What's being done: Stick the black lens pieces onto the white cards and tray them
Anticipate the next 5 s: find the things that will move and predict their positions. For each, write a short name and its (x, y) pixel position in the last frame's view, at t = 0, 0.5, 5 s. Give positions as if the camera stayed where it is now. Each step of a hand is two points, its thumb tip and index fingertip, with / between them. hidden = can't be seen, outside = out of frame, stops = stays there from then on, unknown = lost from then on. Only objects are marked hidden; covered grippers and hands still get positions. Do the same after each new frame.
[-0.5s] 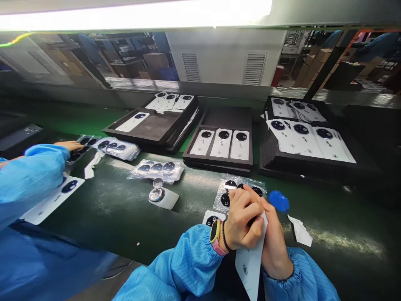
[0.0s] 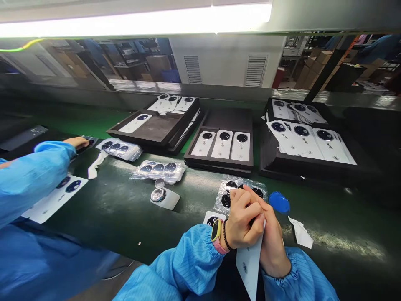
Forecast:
white card with black lens: (251, 255) (251, 255) (252, 284)
left hand: (259, 212)/(258, 221) (260, 211)/(255, 223) (252, 253)/(260, 247)
right hand: (257, 197)/(245, 189) (257, 201)/(244, 189) (261, 223)/(250, 210)

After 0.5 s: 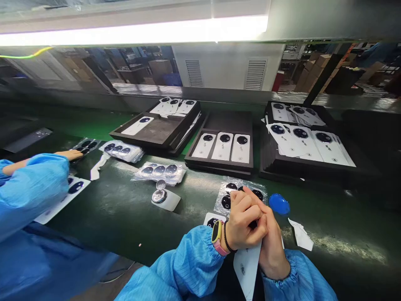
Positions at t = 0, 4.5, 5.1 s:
white card with black lens: (250, 255) (251, 285) (256, 290)
left hand: (259, 212)/(254, 224) (251, 253)/(259, 247) (251, 260)/(261, 252)
right hand: (257, 202)/(243, 190) (261, 224)/(250, 211) (262, 234)/(256, 217)

